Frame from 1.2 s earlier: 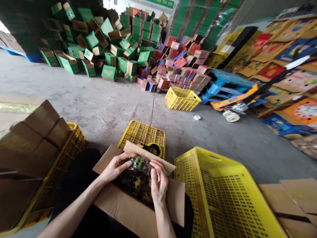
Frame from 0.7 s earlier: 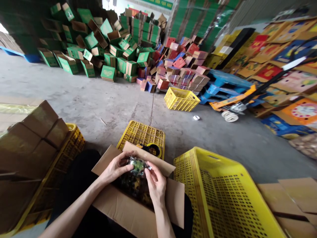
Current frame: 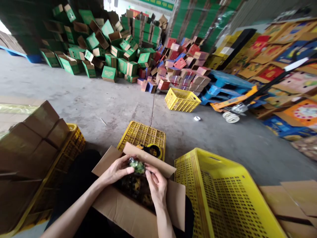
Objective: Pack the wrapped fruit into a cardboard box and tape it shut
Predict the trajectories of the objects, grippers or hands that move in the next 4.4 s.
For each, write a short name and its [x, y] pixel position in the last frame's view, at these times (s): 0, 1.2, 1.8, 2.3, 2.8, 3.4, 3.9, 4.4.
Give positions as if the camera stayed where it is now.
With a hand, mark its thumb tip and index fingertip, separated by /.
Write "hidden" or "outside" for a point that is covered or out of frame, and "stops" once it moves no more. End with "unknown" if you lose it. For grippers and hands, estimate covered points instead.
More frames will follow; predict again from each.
plastic-wrapped dark fruit with green cap: [137, 166] [139, 169] [137, 168] [139, 167] [138, 168] [139, 170] [138, 171] [128, 170]
left hand: [134, 168]/[137, 156] [134, 168]/[135, 161] [133, 174]/[136, 158] [134, 170]/[137, 160] [134, 172]/[137, 159] [135, 178]/[139, 158] [135, 174]/[137, 165] [129, 163]/[133, 156]
right hand: [147, 171]/[145, 168] [146, 173]/[147, 160] [147, 169]/[144, 166] [149, 173]/[147, 162] [145, 171]/[147, 160] [138, 177]/[140, 165] [140, 175]/[141, 166] [138, 173]/[134, 164]

